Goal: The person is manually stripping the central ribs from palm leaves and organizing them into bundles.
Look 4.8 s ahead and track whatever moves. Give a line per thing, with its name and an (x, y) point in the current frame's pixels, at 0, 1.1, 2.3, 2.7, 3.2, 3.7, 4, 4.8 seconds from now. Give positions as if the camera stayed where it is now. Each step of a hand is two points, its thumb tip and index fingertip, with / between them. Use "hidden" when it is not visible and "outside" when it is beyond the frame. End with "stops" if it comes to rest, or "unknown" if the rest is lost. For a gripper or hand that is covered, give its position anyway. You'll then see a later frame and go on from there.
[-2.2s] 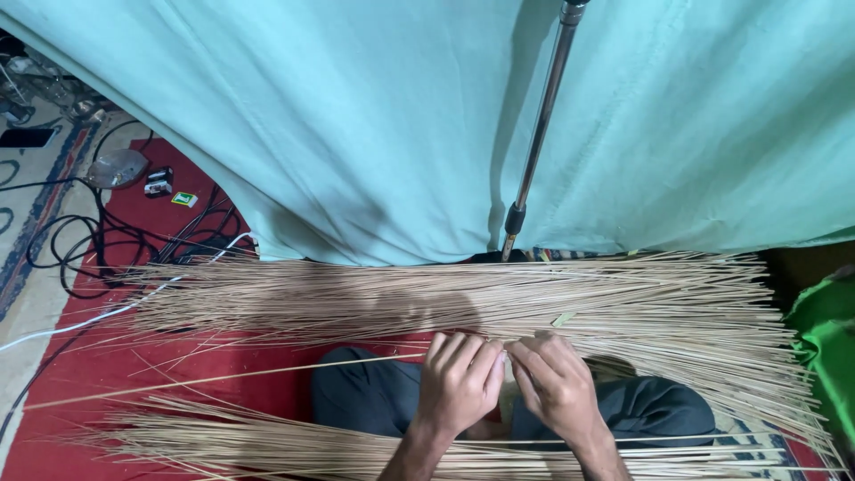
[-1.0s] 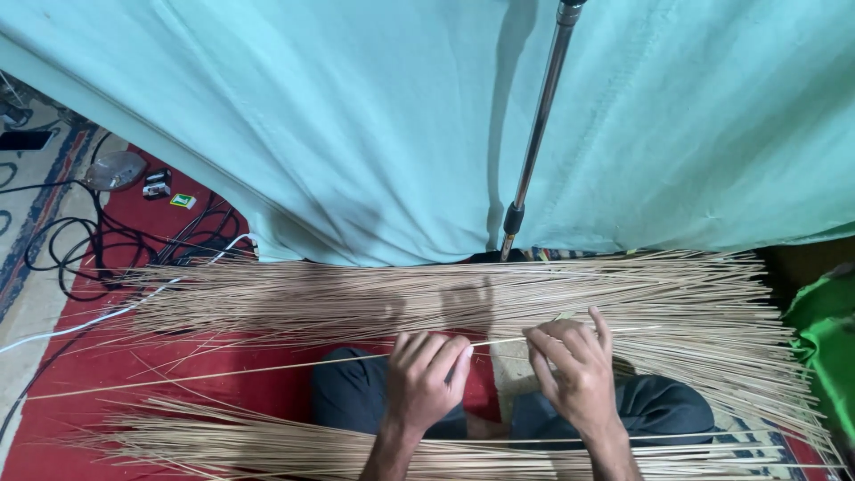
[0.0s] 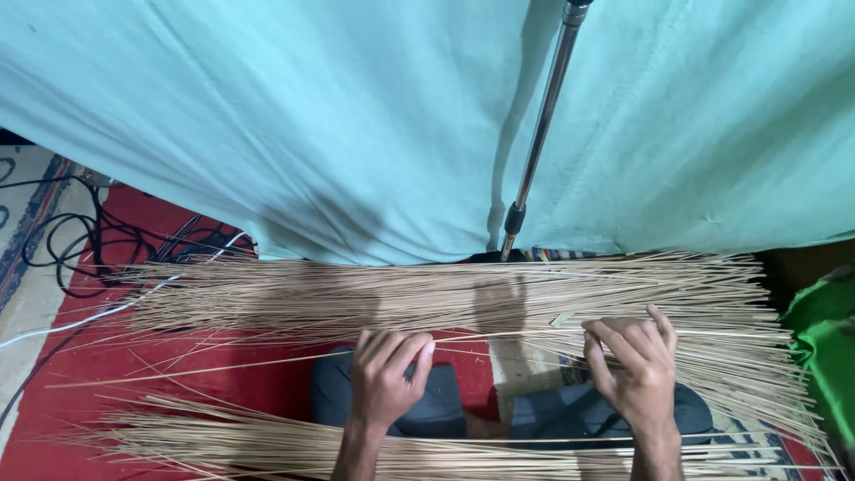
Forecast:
thin palm leaf rib: (468, 337) (502, 351) (527, 354) (531, 352) (534, 338) (534, 345) stops
left hand: (428, 342)/(428, 339) (465, 351)/(466, 345) (482, 361)/(486, 355) (449, 351)/(452, 348) (368, 334)/(367, 330) (381, 344)/(383, 339) (380, 351)/(382, 346) (255, 370)/(254, 366)
right hand: (588, 338)/(587, 327) (517, 356)/(515, 347) (494, 369)/(491, 357) (513, 357)/(512, 347) (555, 343)/(554, 334) (505, 354)/(503, 342) (465, 355)/(463, 341) (578, 359)/(575, 342)

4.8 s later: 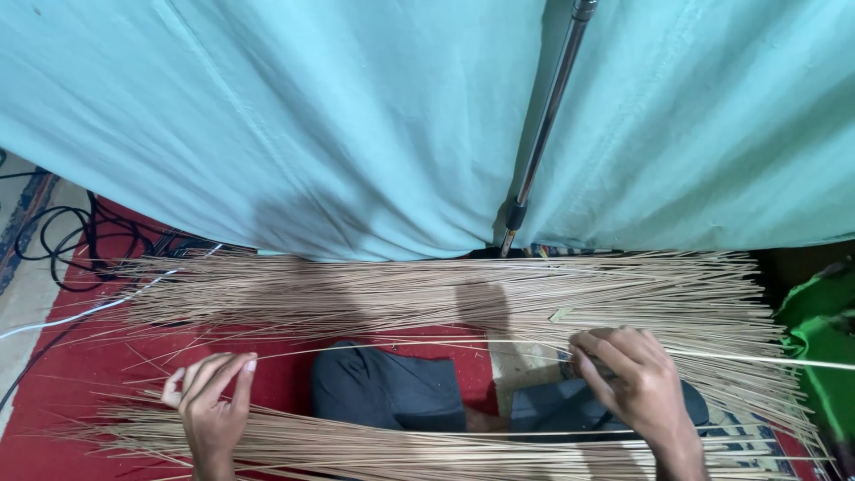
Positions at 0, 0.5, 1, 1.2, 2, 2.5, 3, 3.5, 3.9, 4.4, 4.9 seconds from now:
thin palm leaf rib: (534, 342) (512, 376) (495, 400) (495, 402) (495, 405) (495, 408) hidden hidden hidden hidden hidden
left hand: (253, 364)/(251, 361) (252, 374)/(248, 370) (254, 395)/(249, 387) (260, 399)/(254, 390) (252, 404)/(251, 396) (255, 403)/(256, 395) (267, 388)/(270, 372) (440, 311)/(444, 303) (450, 316)/(454, 296) (438, 302)/(445, 292) (430, 292)/(431, 290)
right hand: (578, 354)/(575, 337) (690, 411)/(686, 399) (710, 446)/(702, 429) (710, 448)/(705, 432) (719, 443)/(713, 433) (720, 448)/(712, 435) (719, 433)/(710, 417) (548, 303)/(545, 297) (538, 299)/(536, 279) (533, 290)/(534, 285) (536, 283)/(535, 279)

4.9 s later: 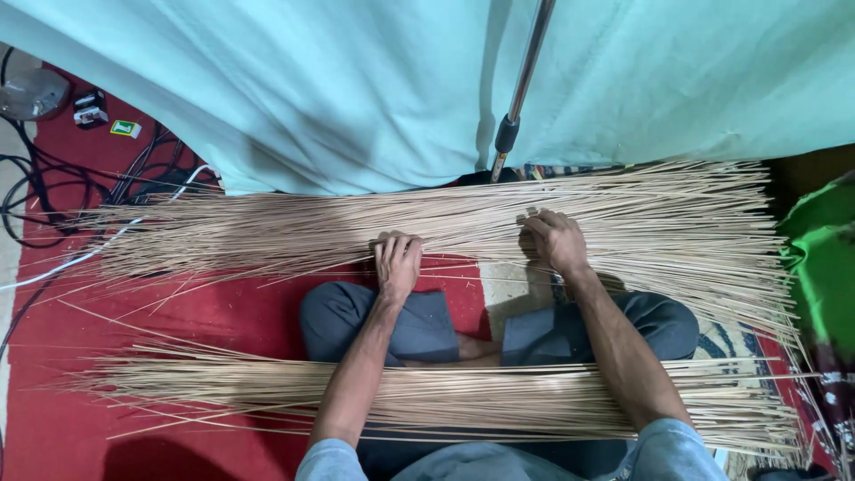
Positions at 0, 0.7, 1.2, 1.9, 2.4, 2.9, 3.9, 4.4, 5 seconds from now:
thin palm leaf rib: hidden hidden (483, 217) (451, 213) (432, 266) (423, 278) (393, 260) (404, 263) (415, 266)
left hand: (420, 244)/(421, 242) (402, 238)/(409, 229) (408, 222)/(411, 210) (284, 219)/(283, 208) (240, 238)/(239, 226) (246, 248)/(250, 239) (326, 265)/(333, 258) (272, 257)/(278, 250) (408, 268)/(416, 261)
right hand: (528, 229)/(526, 225) (540, 218)/(541, 215) (529, 225)/(528, 221) (587, 216)/(577, 206) (565, 276)/(575, 280) (434, 288)/(430, 280) (405, 265)/(399, 262) (442, 262)/(438, 262) (431, 269)/(428, 266)

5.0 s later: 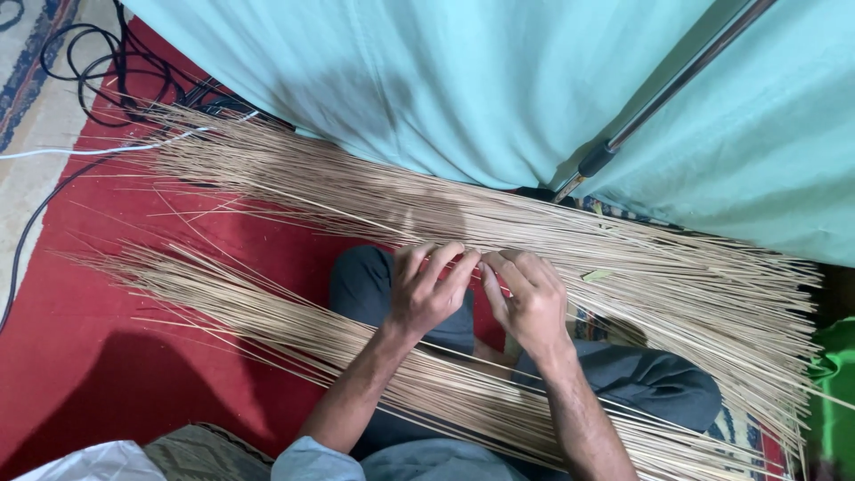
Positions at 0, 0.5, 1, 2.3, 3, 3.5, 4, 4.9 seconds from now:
thin palm leaf rib: (474, 257) (473, 251) (472, 256) (423, 256) (407, 247) (401, 241) (435, 268) (468, 355)
left hand: (468, 257)/(478, 252) (404, 233)/(410, 229) (475, 256)/(484, 252) (515, 270)/(520, 266) (484, 257)/(488, 254) (459, 248)/(463, 251) (373, 252)/(375, 250) (327, 308)/(331, 299)
right hand: (489, 264)/(487, 261) (546, 269)/(541, 269) (530, 270)/(525, 268) (549, 273)/(545, 272) (609, 280)/(609, 276) (668, 307)/(671, 299) (727, 379)/(729, 370) (697, 461)/(688, 454)

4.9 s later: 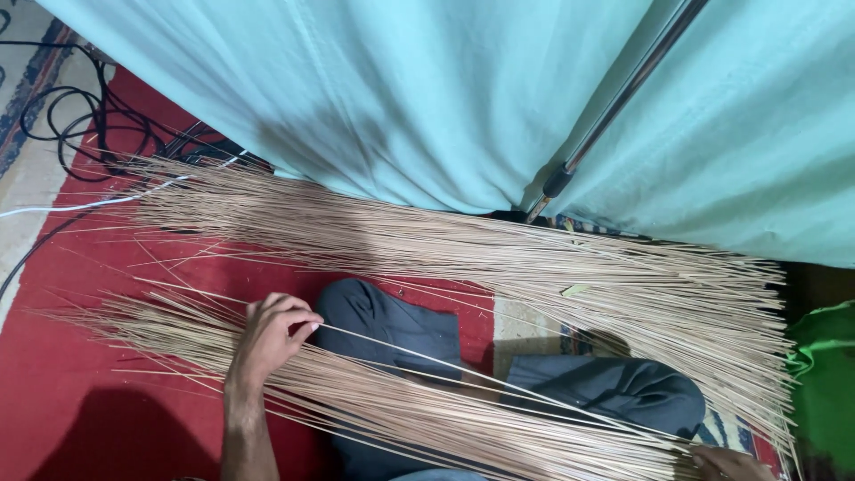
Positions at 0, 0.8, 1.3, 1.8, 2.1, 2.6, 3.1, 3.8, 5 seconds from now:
left hand: (316, 332)/(320, 324) (321, 338)/(325, 330) (322, 338)/(327, 330) (322, 339)/(327, 328) (326, 334)/(328, 325) (371, 354)/(368, 325) (418, 460)/(465, 375) (446, 421)/(465, 382) (476, 393)/(487, 335)
right hand: (696, 458)/(688, 451) (698, 457)/(695, 447) (702, 457)/(697, 447) (703, 461)/(693, 444) (702, 456)/(702, 444) (628, 447)/(651, 419) (553, 461)/(537, 404) (570, 467)/(559, 411) (542, 439)/(559, 366)

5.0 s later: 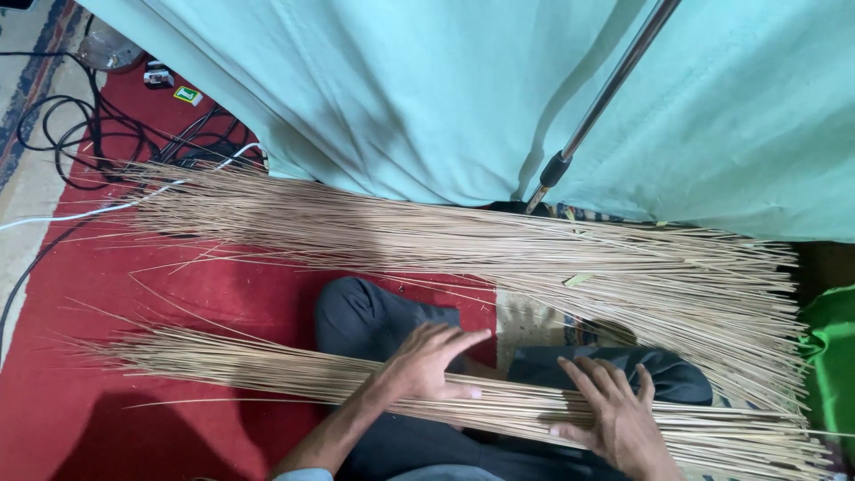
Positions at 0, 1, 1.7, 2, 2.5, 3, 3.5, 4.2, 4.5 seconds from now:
thin palm leaf rib: hidden hidden hidden hidden hidden hidden (506, 233) (508, 281) (499, 311)
left hand: (477, 391)/(487, 332) (442, 266)/(445, 264) (441, 260)/(440, 259) (437, 258)/(441, 256) (442, 259)/(446, 256) (438, 259)/(444, 254) (430, 255)/(438, 248) (328, 268)/(336, 259) (281, 294)/(291, 288)
right hand: (547, 434)/(561, 360) (539, 279)/(538, 273) (544, 276)/(542, 269) (555, 270)/(542, 262) (553, 266)/(543, 256) (555, 258)/(549, 252) (570, 247)/(561, 243) (632, 292)/(624, 278) (638, 319)/(634, 303)

